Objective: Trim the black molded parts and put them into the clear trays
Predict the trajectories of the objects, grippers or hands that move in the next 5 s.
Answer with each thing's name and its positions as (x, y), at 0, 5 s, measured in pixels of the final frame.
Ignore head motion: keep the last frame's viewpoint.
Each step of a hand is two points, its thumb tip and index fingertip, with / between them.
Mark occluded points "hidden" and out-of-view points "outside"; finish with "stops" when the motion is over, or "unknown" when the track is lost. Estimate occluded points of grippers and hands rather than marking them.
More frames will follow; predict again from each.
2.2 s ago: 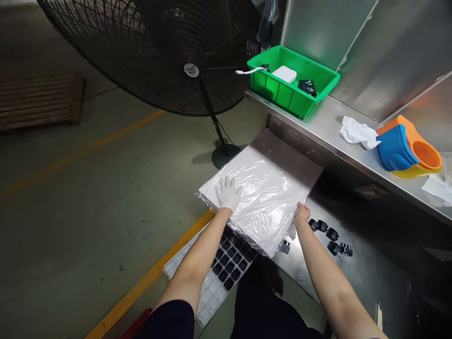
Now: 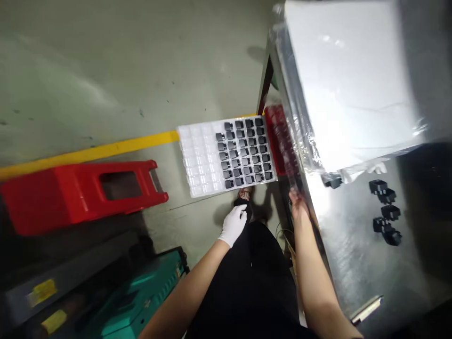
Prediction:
clear plastic compartment tray: (286, 151) (349, 108)
right hand: (297, 192)/(299, 190) (386, 145)/(385, 157)

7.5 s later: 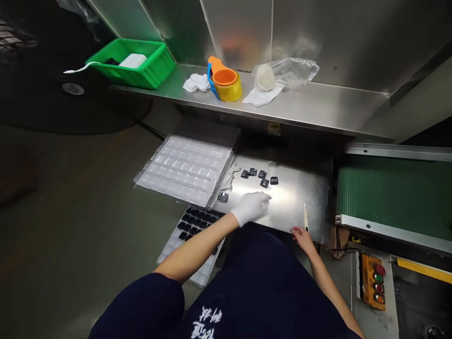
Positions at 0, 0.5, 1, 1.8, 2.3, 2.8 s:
right hand: (292, 230)/(292, 230) (280, 227)/(281, 226) (267, 214)/(271, 203) (294, 218)/(290, 219) (286, 225)/(285, 227) (293, 228)/(286, 220)

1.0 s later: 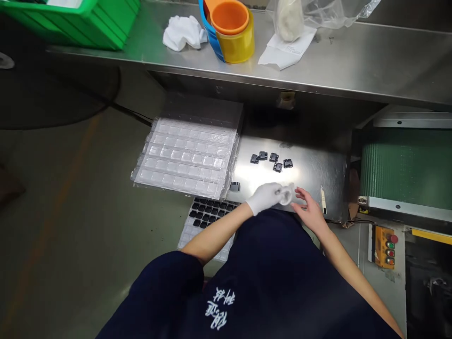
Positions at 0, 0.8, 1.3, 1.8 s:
left hand: (284, 194)/(280, 198) (292, 199)/(293, 204) (312, 207)/(306, 211) (301, 208)/(296, 211)
right hand: (293, 203)/(294, 191) (314, 201)/(309, 201) (304, 207)/(303, 209) (311, 209)/(303, 202)

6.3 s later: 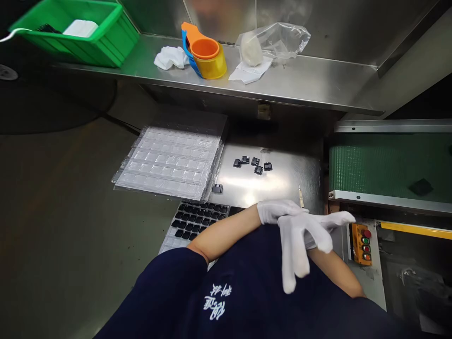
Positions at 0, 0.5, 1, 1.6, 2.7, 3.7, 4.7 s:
black molded part: (218, 188) (218, 188) (218, 188) (218, 188) (275, 200) (260, 203) (266, 204)
right hand: (280, 206)/(262, 195) (284, 183)/(274, 181) (277, 173)/(273, 172) (292, 173)/(297, 189) (277, 200)/(268, 200) (259, 213)/(260, 202) (270, 206)/(262, 212)

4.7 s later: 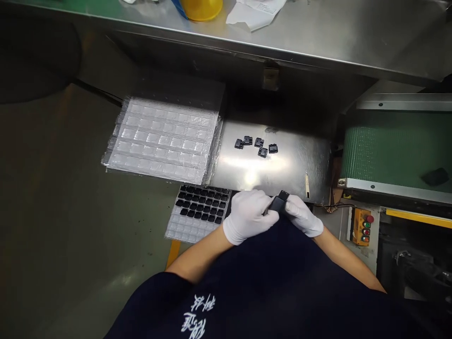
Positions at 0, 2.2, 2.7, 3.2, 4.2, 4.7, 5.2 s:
small black molded part: hidden hidden hidden outside outside (327, 211) (289, 173)
small black molded part: hidden hidden outside outside outside outside (309, 197)
right hand: (283, 204)/(271, 207) (292, 273)/(289, 275) outside outside unknown

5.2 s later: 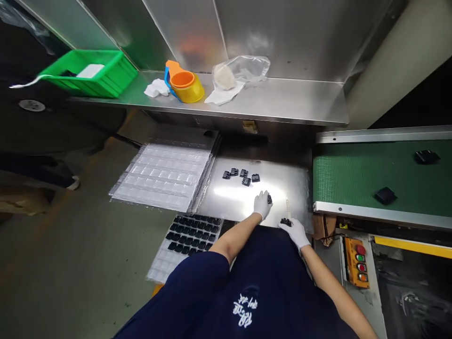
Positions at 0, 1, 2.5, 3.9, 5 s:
small black molded part: (286, 222) (275, 199) stops
glossy black molded part: (385, 196) (385, 196) (270, 229) (296, 275) (297, 279)
cream-handled trimming knife: (288, 208) hidden hidden (311, 261) (342, 251)
left hand: (272, 203)/(271, 195) (352, 197)/(341, 197) (281, 239)/(286, 231) (314, 310)/(312, 292) (314, 316)/(314, 300)
right hand: (281, 224)/(284, 224) (316, 248)/(317, 246) unknown

